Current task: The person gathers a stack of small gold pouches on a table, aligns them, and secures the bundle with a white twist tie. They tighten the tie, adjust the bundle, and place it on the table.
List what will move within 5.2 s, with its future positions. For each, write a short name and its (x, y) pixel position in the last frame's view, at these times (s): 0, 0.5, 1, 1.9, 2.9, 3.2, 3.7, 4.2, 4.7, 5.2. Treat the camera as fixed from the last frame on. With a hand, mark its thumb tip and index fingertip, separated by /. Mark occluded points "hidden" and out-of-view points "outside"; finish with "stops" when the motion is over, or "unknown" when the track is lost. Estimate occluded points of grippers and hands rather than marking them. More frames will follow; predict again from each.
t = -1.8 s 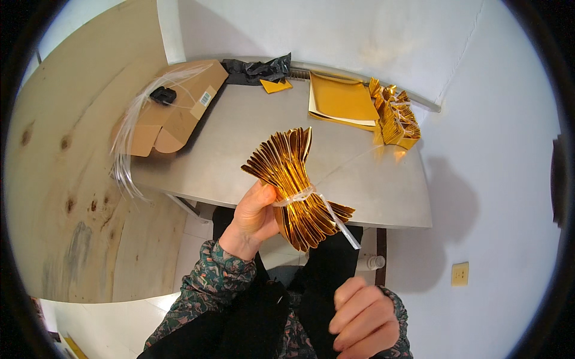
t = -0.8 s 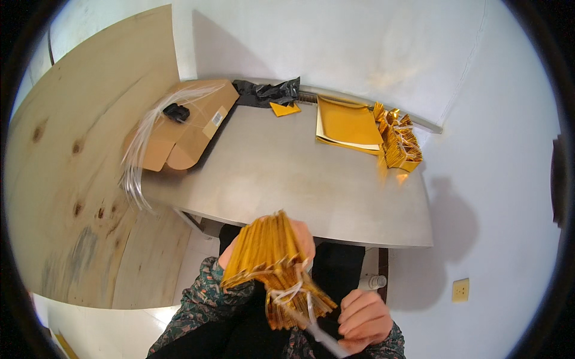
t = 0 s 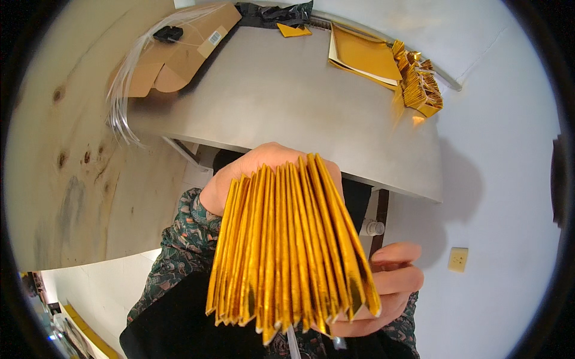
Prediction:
bundle of folded gold pouches: (286, 256) (343, 250) (402, 252) (452, 233) (391, 261) (368, 265) (378, 270) (404, 244) (403, 215) (390, 227)
white plastic tie: (293, 341) (354, 313) (412, 287) (474, 243) (422, 253) (393, 254) (405, 254) (436, 222) (426, 207) (414, 232)
left hand: (276, 215)/(314, 195) (293, 236)/(346, 193) (365, 260)/(393, 199) (452, 229)/(446, 217) (399, 240)/(401, 242) (378, 226)/(385, 243) (380, 232)/(393, 256) (387, 229)/(398, 206) (399, 243)/(413, 199) (368, 241)/(396, 217)
right hand: (348, 237)/(338, 258) (442, 238)/(432, 249) (486, 195)/(478, 210) (514, 188)/(504, 194) (405, 175)/(393, 195) (374, 154)/(364, 181) (421, 136)/(412, 157) (448, 127)/(445, 138) (453, 124)/(454, 127) (473, 169)/(470, 164)

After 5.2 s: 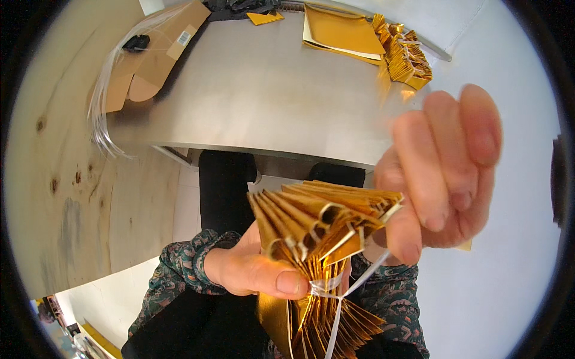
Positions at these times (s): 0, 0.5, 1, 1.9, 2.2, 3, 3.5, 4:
bundle of folded gold pouches: (319, 265) (291, 285) (326, 319) (232, 281) (145, 289) (148, 331) (167, 347) (235, 275)
white plastic tie: (338, 295) (298, 334) (386, 294) (280, 278) (202, 302) outside outside (272, 331)
left hand: (260, 295)/(342, 240) (257, 321)/(301, 264) (329, 320)/(325, 273) (229, 344)/(238, 224) (126, 352)/(173, 245) outside/(215, 310) unknown
right hand: (481, 164)/(476, 151) (468, 244)/(468, 238) (446, 118)/(440, 133) (507, 141)/(485, 165) unknown

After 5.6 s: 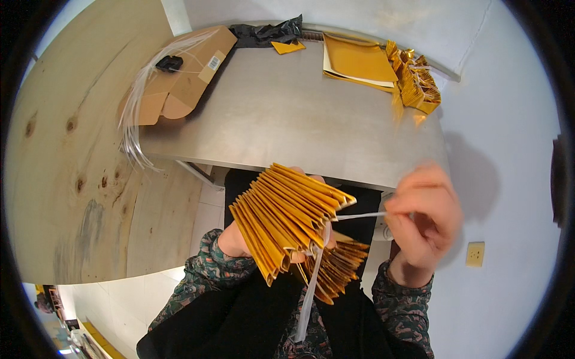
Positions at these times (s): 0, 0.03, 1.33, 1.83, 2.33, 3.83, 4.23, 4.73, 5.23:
bundle of folded gold pouches: (298, 229) (296, 227) (288, 247) (295, 245) (284, 214) (342, 224) (370, 223) (392, 215) (393, 213)
white plastic tie: (329, 222) (327, 222) (338, 268) (338, 266) (312, 240) (397, 212) (438, 167) (463, 133) (460, 130)
left hand: (289, 284)/(329, 185) (294, 278)/(324, 185) (278, 285)/(308, 203) (293, 278)/(307, 215) (283, 239)/(297, 200) (353, 250)/(370, 220) (361, 253)/(377, 213) (376, 251)/(387, 201) (384, 252)/(389, 188)
right hand: (376, 213)/(390, 204) (379, 230)/(390, 222) (400, 246)/(398, 238) (393, 239)/(380, 241) (363, 234)/(353, 233) (450, 166)/(439, 184) (454, 145)/(446, 156) (463, 138)/(454, 146) (459, 135)/(449, 142)

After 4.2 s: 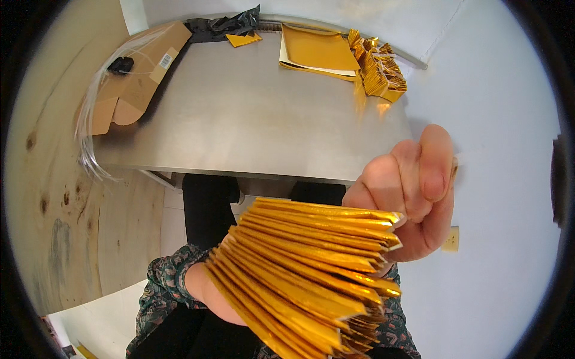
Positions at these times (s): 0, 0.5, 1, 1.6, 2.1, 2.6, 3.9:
bundle of folded gold pouches: (310, 278) (346, 257) (348, 252) (305, 124) (274, 63) (275, 57) (321, 95)
white plastic tie: (422, 220) (455, 140) (448, 134) (312, 124) (278, 62) (284, 52) (325, 88)
left hand: (297, 322)/(322, 260) (322, 310)/(339, 237) (336, 305)/(342, 216) (286, 173)/(289, 162) (271, 71)/(271, 70) (278, 61)/(278, 61) (322, 86)/(322, 89)
right hand: (451, 174)/(436, 193) (455, 148)/(442, 162) (447, 141)/(432, 152) (351, 76)/(340, 84) (304, 45)/(298, 48) (304, 42)/(298, 46) (333, 94)/(331, 94)

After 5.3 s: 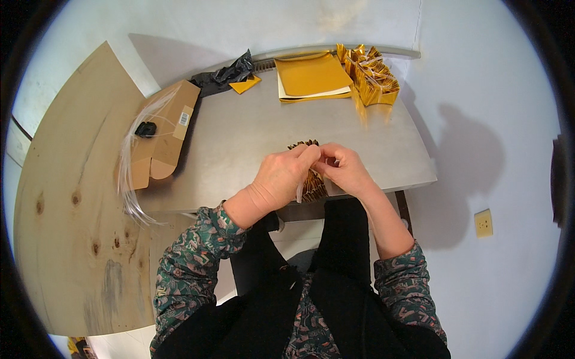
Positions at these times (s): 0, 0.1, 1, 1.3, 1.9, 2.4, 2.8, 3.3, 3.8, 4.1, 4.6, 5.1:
bundle of folded gold pouches: (311, 174) (312, 175) (310, 168) (308, 170) (310, 172) (314, 171) (298, 171) (278, 151) (199, 108) (160, 50) outside (183, 13)
white plastic tie: (313, 165) (314, 166) (314, 160) (312, 163) (314, 164) (315, 167) (300, 167) (280, 147) (202, 104) (164, 46) outside (187, 9)
left hand: (308, 165)/(312, 158) (308, 167)/(312, 160) (306, 163)/(310, 155) (306, 165)/(307, 159) (308, 165)/(308, 159) (305, 168)/(300, 159) (273, 154)/(271, 137) (258, 152)/(256, 133) (186, 123)/(164, 84) (126, 54)/(147, 33) (155, 0)/outside (154, 19)/(180, 8)
right hand: (314, 164)/(312, 157) (314, 166)/(312, 159) (313, 164)/(313, 156) (314, 165)/(313, 155) (319, 164)/(319, 157) (326, 166)/(327, 159) (321, 168)/(322, 155) (276, 178)/(297, 144) (196, 120)/(226, 59) (154, 61)/(188, 16) outside (186, 7)/outside

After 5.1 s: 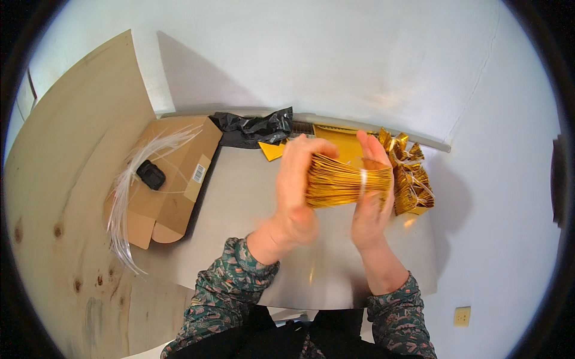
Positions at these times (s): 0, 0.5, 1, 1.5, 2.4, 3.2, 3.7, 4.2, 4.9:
bundle of folded gold pouches: (349, 181) (348, 199) (368, 190) (350, 207) (415, 189) (411, 185) (357, 208) (332, 230) (356, 191)
white plastic tie: (363, 181) (362, 199) (384, 192) (361, 207) (419, 189) (417, 186) (371, 211) (355, 237) (384, 227)
left hand: (302, 212)/(333, 140) (345, 250)/(320, 171) (365, 255)/(340, 126) (345, 252)/(323, 176) (387, 231)/(386, 121) (362, 202)/(384, 123) (232, 247)/(329, 124) (259, 297)/(303, 157) (376, 230)/(384, 163)
right hand: (378, 193)/(375, 141) (386, 210)/(372, 157) (411, 204)/(387, 167) (412, 246)/(379, 160) (418, 232)/(443, 144) (417, 235)/(445, 140) (399, 261)/(400, 150) (383, 279)/(371, 200) (400, 290)/(411, 200)

